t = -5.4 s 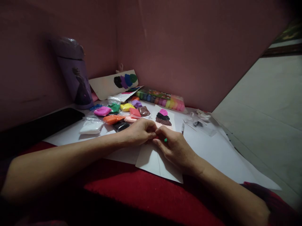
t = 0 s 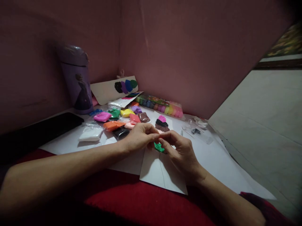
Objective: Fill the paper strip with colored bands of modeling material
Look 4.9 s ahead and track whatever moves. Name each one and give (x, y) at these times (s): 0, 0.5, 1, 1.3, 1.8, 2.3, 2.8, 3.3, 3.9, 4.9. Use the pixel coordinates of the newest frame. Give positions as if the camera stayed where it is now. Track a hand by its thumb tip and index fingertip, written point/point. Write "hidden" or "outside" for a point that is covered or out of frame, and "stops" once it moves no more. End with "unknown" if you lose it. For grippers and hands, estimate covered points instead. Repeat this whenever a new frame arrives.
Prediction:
small piece of orange modeling clay: (159, 137) (161, 133) (165, 133) (163, 134) (162, 131) (160, 134) (162, 135) (164, 131) (163, 135) (164, 131)
left hand: (163, 136)/(160, 138) (163, 131)/(161, 132) (166, 132)/(166, 135) (163, 134)/(162, 136) (162, 130)/(161, 130) (164, 134)/(161, 137) (165, 135)/(162, 134) (163, 131)/(162, 132) (166, 133)/(161, 138) (163, 131)/(162, 132)
right hand: (160, 140)/(157, 140) (164, 133)/(163, 133) (163, 135)/(163, 131) (162, 137)/(162, 137) (164, 132)/(164, 132) (161, 140)/(160, 136) (163, 140)/(162, 136) (166, 132)/(167, 132) (162, 140)/(161, 135) (166, 134)/(164, 131)

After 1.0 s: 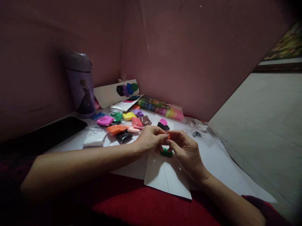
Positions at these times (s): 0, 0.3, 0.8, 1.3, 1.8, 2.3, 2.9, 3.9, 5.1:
left hand: (169, 136)/(169, 139) (166, 138)/(166, 140) (166, 134)/(165, 134) (168, 138)/(165, 141) (169, 139)/(166, 138) (166, 135)/(165, 136) (169, 138)/(165, 142) (167, 136)/(165, 137) (169, 138)/(165, 143)
right hand: (166, 140)/(166, 135) (165, 142)/(165, 141) (168, 137)/(168, 136) (164, 145)/(164, 141) (167, 144)/(165, 140) (169, 136)/(170, 136) (166, 144)/(165, 139) (169, 138)/(167, 135) (168, 144)/(164, 139)

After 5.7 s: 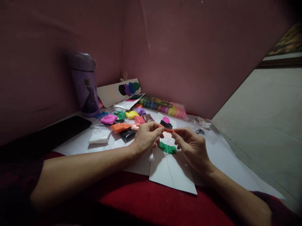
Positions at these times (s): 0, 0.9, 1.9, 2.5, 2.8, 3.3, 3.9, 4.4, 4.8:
small piece of orange modeling clay: (168, 131) (171, 134) (169, 135) (170, 133) (171, 134) (171, 135) stops
left hand: (166, 127)/(165, 131) (173, 133)/(171, 138) (174, 136)/(171, 138) (170, 132)/(169, 133) (172, 133)/(170, 134) (175, 136)/(173, 136) (177, 137)/(171, 138) stops

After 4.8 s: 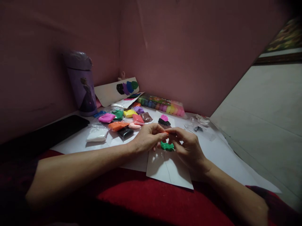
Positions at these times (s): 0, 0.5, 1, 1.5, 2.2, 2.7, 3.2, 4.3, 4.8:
right hand: (168, 137)/(164, 133) (168, 137)/(164, 135) (166, 139)/(163, 137) stops

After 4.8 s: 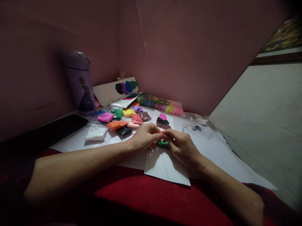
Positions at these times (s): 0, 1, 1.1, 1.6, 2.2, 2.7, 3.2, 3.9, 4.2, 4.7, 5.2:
left hand: (165, 135)/(162, 137) (168, 133)/(167, 137) (168, 134)/(168, 137) (163, 135)/(166, 132) (166, 131)/(167, 135) (166, 126)/(164, 135) (168, 131)/(166, 134) (167, 131)/(166, 133) (167, 131)/(166, 132) (169, 130)/(165, 133) (169, 130)/(166, 133)

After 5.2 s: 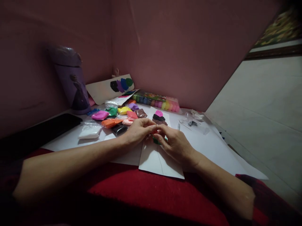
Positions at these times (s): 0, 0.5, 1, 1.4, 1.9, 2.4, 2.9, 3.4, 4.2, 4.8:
left hand: (162, 125)/(159, 129) (163, 126)/(161, 128) (163, 129)/(161, 131) (160, 128)/(157, 130) (160, 126)/(157, 130) (159, 130)/(156, 132) (159, 131)/(156, 133) stops

